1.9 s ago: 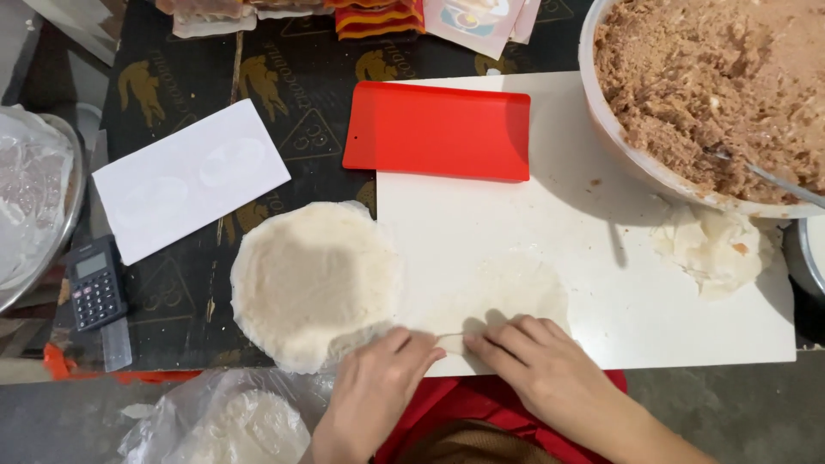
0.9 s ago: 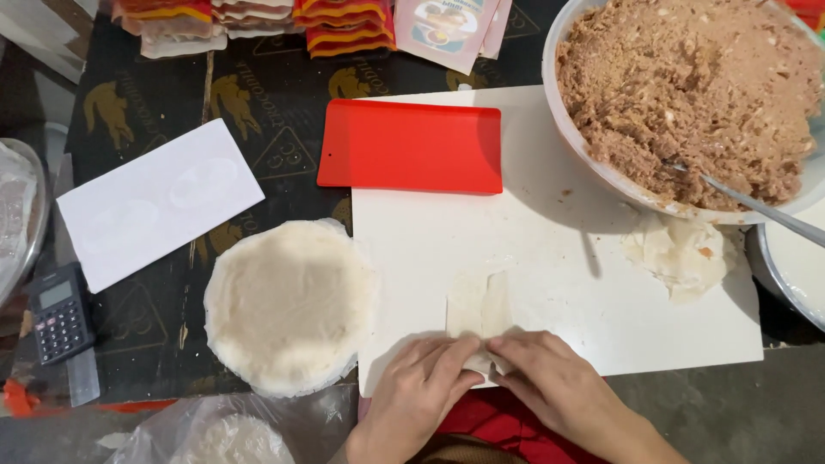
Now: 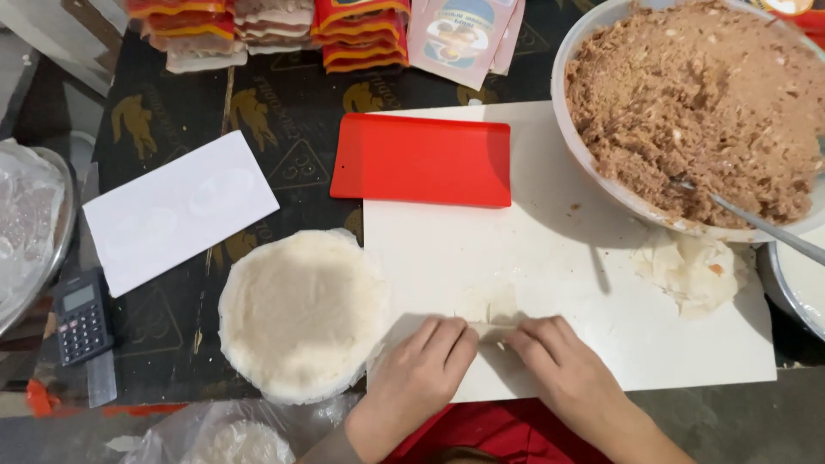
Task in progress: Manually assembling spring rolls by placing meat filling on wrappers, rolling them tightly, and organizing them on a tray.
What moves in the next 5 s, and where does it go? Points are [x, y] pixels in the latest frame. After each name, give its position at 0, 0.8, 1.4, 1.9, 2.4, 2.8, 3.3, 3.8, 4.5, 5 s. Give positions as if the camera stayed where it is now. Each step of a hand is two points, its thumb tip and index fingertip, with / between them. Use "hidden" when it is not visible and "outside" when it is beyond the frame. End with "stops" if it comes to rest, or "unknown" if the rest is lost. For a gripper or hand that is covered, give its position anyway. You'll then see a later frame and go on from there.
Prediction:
spring roll (wrapper): [491, 325] [493, 274] [356, 189] [352, 196] stops
stack of round wrappers: [304, 316] [304, 316] [304, 316] [301, 311] [460, 353] [480, 337] [496, 320] [502, 321] [515, 339] [455, 329]
left hand: [457, 335]/[468, 330] [491, 302]/[471, 245] [349, 205]/[333, 178] [412, 430]/[421, 380] [367, 364]/[460, 333] [406, 343]/[442, 313] [455, 376]/[452, 329] [465, 395]/[453, 345] [497, 433]/[495, 385] [405, 364]/[458, 328]
right hand: [526, 349]/[508, 328] [499, 306]/[507, 243] [380, 194]/[372, 180] [379, 326]/[343, 319] [475, 452]/[469, 423] [473, 426]/[473, 419] [471, 409]/[476, 377] [488, 373]/[488, 385] [499, 342]/[498, 352] [474, 368]/[479, 377]

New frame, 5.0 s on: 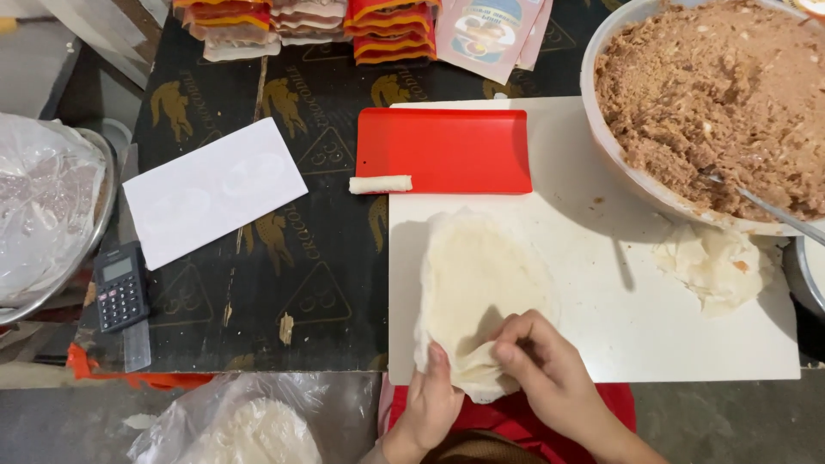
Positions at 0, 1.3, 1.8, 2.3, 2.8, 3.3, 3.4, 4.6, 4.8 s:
spring roll (wrapper): [487, 299] [539, 317] [524, 332] stops
stack of round wrappers: [482, 309] [337, 318] stops
metal fork: [776, 213] [776, 213] [776, 213] [776, 213] [776, 213] [776, 213] [776, 213] [818, 205] outside
left hand: [432, 341]/[482, 312] [501, 325]/[484, 279] [524, 355]/[542, 357] [508, 360]/[526, 372] [509, 376]/[519, 384] [514, 375]/[516, 384] [521, 373]/[511, 390] [531, 372]/[530, 371] [519, 375]/[522, 376]
right hand: [499, 348]/[503, 358] [694, 305]/[702, 260] outside outside [546, 350]/[516, 286] [521, 346]/[485, 276] [519, 338]/[480, 286] [794, 240]/[792, 210] outside

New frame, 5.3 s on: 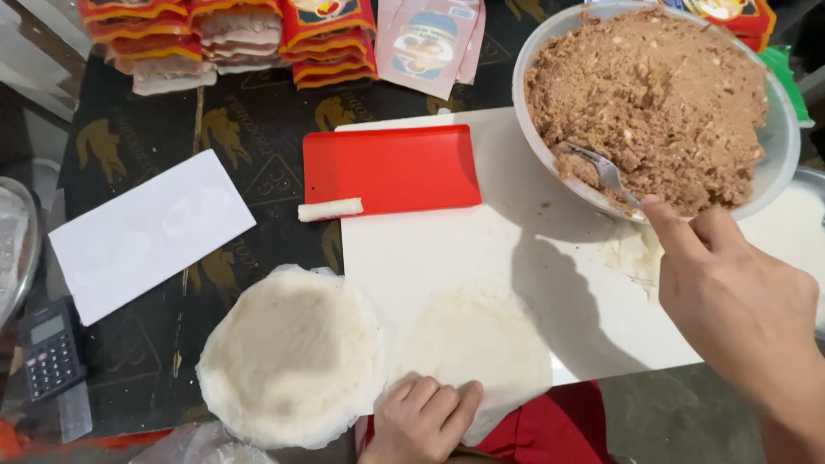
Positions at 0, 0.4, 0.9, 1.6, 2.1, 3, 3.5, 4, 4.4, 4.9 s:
spring roll (wrapper): [476, 358] [476, 358] [476, 358] [470, 355] [471, 351] [472, 357] [475, 357] [484, 331] [476, 338] [468, 345]
metal fork: [634, 200] [677, 196] [619, 289] [594, 374] [537, 377] [559, 363] [544, 389] [684, 198] [678, 236] [678, 236]
left hand: [464, 379]/[471, 391] [460, 375]/[469, 396] [468, 387]/[483, 388] [458, 380]/[434, 399] [446, 373]/[444, 385] [483, 406]/[471, 420] [481, 405]/[475, 418] [474, 331]/[463, 306] [484, 382]/[480, 350] [422, 406]/[405, 388]
right hand: [677, 248]/[656, 200] [708, 216]/[689, 193] [647, 319]/[613, 293] [647, 399]/[597, 360] [558, 395]/[516, 373] [648, 402]/[563, 357] [611, 417]/[540, 371] [699, 221]/[672, 203] [495, 384]/[490, 342] [481, 396]/[455, 369]

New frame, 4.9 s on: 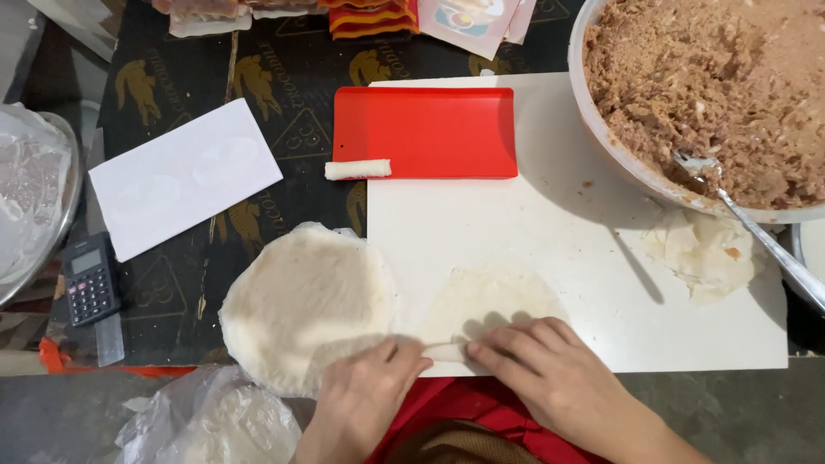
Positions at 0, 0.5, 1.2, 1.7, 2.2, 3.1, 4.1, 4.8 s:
spring roll (wrapper): [490, 318] [512, 321] [498, 307] [496, 297] [495, 277] [431, 202] [354, 151] [354, 151]
stack of round wrappers: [311, 309] [311, 309] [311, 309] [311, 309] [311, 309] [311, 309] [327, 326] [499, 295]
left hand: [436, 373]/[420, 353] [492, 358]/[505, 350] [510, 344]/[494, 334] [483, 307]/[478, 296] [465, 281]/[473, 271] [397, 216]/[397, 191] [422, 416]/[460, 372] [441, 346]/[447, 312]
right hand: [497, 371]/[474, 341] [550, 364]/[543, 334] [532, 341]/[521, 332] [536, 316]/[518, 294] [529, 292]/[516, 265] [474, 209]/[459, 189] [404, 315]/[377, 316] [469, 357]/[470, 356]

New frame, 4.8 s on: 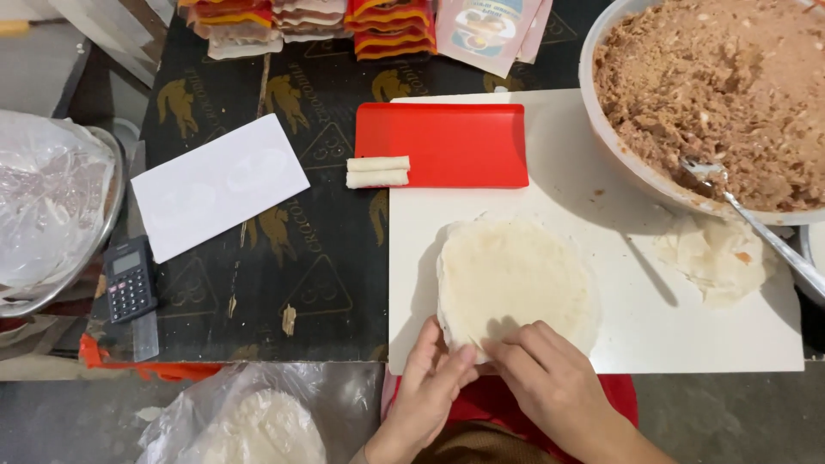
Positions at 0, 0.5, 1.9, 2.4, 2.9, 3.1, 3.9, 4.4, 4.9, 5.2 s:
spring roll (wrapper): hidden [513, 290] [522, 307] stops
stack of round wrappers: [518, 291] [516, 313] [316, 297] stops
metal fork: [753, 222] [753, 222] [753, 222] [753, 222] [753, 222] [753, 222] [753, 222] [753, 222] [765, 202] [774, 186]
left hand: [463, 340]/[468, 309] [482, 364]/[481, 332] [355, 281]/[353, 316] [517, 362]/[512, 328] [512, 358]/[517, 365] [511, 363]/[521, 373] [506, 361]/[501, 372] [509, 358]/[509, 367] [514, 354]/[511, 366] [504, 345]/[511, 361]
right hand: [491, 349]/[492, 348] [525, 315]/[529, 321] [615, 286]/[631, 253] outside [793, 337]/outside [586, 358]/[580, 279] [489, 296]/[467, 242] [586, 298]/[577, 253] outside/[785, 205] outside/[797, 189]

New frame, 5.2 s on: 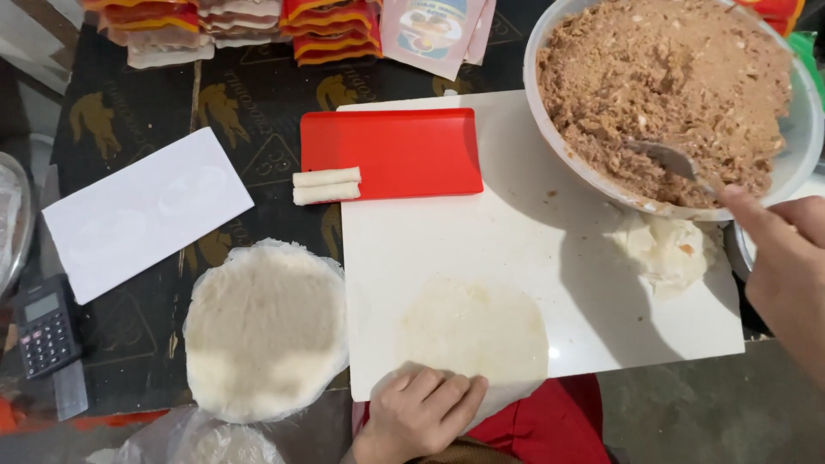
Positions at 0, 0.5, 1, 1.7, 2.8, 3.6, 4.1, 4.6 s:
spring roll (wrapper): [472, 348] [472, 348] [472, 348] [472, 343] [481, 326] [463, 333] [482, 334] [461, 332]
metal fork: [715, 192] [701, 209] [523, 373] [527, 370] [695, 230] stops
left hand: [469, 371]/[476, 387] [475, 375]/[480, 388] [488, 371]/[496, 372] [446, 364]/[445, 364] [481, 344]/[463, 311] [423, 383]/[421, 372] [488, 385]/[486, 356] [466, 367]/[457, 351]
right hand: [767, 232]/[736, 194] [731, 218]/[706, 206] [566, 390]/[512, 371] [609, 408]/[521, 357] [562, 308]/[555, 285] [455, 378]/[437, 358] [544, 378]/[514, 352] [494, 364]/[475, 350]

